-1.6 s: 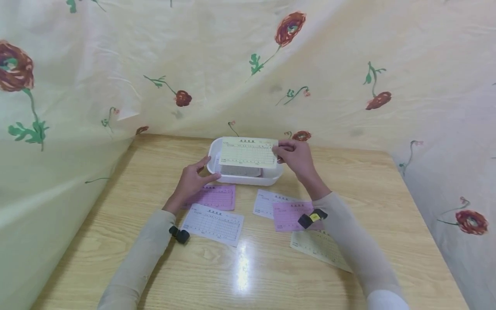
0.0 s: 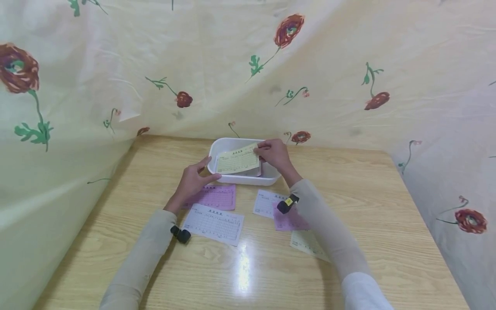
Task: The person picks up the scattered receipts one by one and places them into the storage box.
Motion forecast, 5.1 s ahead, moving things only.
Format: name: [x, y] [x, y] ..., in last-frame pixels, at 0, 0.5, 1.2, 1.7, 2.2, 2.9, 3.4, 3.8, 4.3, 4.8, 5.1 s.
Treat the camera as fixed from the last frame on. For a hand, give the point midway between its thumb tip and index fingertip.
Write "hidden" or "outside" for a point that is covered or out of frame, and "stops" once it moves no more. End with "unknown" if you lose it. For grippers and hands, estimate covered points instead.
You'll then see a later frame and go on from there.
pink receipt: [289, 221] [289, 221] [289, 221] [289, 221] [289, 221] [289, 221] [308, 215] [306, 216] [308, 216] [304, 212] [300, 207]
right hand: [264, 149] [270, 146] [295, 146] [321, 170] [332, 188] [333, 203] [332, 205] [332, 207] [334, 206] [334, 202] [334, 198]

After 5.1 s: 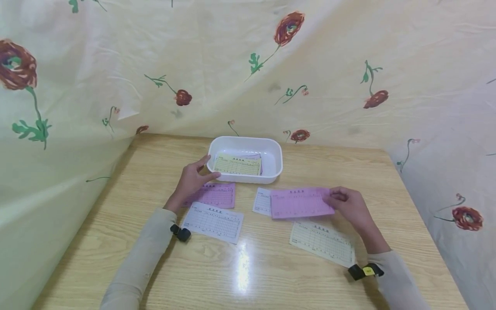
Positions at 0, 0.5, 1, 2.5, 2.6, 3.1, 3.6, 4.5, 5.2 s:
pink receipt: [301, 203] [298, 192] [290, 179] [252, 147] [250, 147] [241, 152] [238, 159] [237, 164] [237, 164]
right hand: [333, 196] [330, 186] [322, 174] [284, 142] [280, 142] [271, 146] [264, 152] [277, 144] [312, 156]

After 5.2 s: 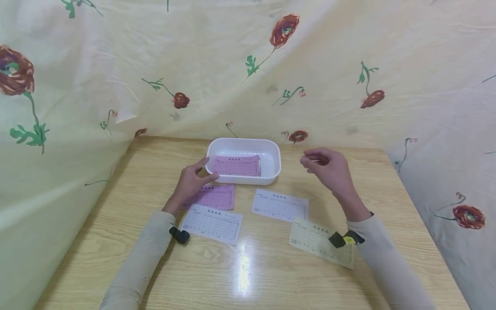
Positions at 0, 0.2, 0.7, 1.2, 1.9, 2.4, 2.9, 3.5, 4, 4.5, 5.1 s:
yellow receipt: [321, 243] [321, 243] [321, 243] [321, 243] [321, 243] [324, 232] [323, 236] [325, 236] [323, 227] [319, 210] [307, 191]
right hand: [310, 156] [320, 165] [341, 193] [351, 210] [356, 225] [356, 230] [355, 236] [356, 237] [357, 225] [354, 212] [342, 191]

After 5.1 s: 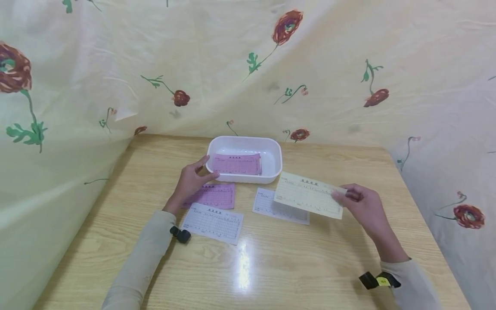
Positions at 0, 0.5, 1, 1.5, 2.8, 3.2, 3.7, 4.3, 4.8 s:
yellow receipt: [309, 195] [294, 179] [277, 161] [261, 152] [233, 159] [236, 165] stops
right hand: [344, 192] [327, 173] [309, 156] [292, 146] [258, 149] [258, 149] [274, 144] [304, 168] [315, 188]

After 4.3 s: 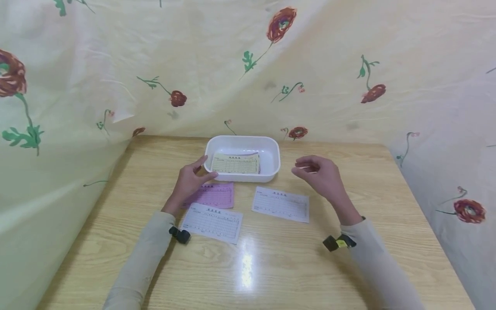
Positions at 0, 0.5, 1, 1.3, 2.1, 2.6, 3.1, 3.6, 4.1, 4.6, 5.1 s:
white receipt: [281, 204] [281, 204] [281, 204] [281, 203] [282, 204] [282, 204] [282, 203] [282, 197] [278, 185] [269, 173] [257, 159]
right hand: [302, 165] [313, 185] [314, 196] [313, 199] [315, 200] [317, 199] [316, 197] [317, 191] [316, 178] [306, 167] [292, 152]

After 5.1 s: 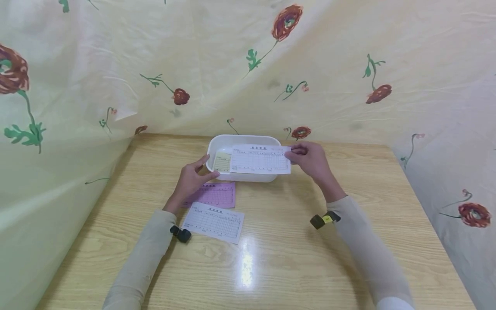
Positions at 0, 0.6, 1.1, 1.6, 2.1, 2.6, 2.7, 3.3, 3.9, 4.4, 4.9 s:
white receipt: [260, 159] [250, 149] [242, 155] [239, 160] [237, 164] stops
right hand: [296, 152] [283, 143] [272, 146] [266, 148] [271, 143] [270, 162] [268, 168] [254, 206] [251, 216] stops

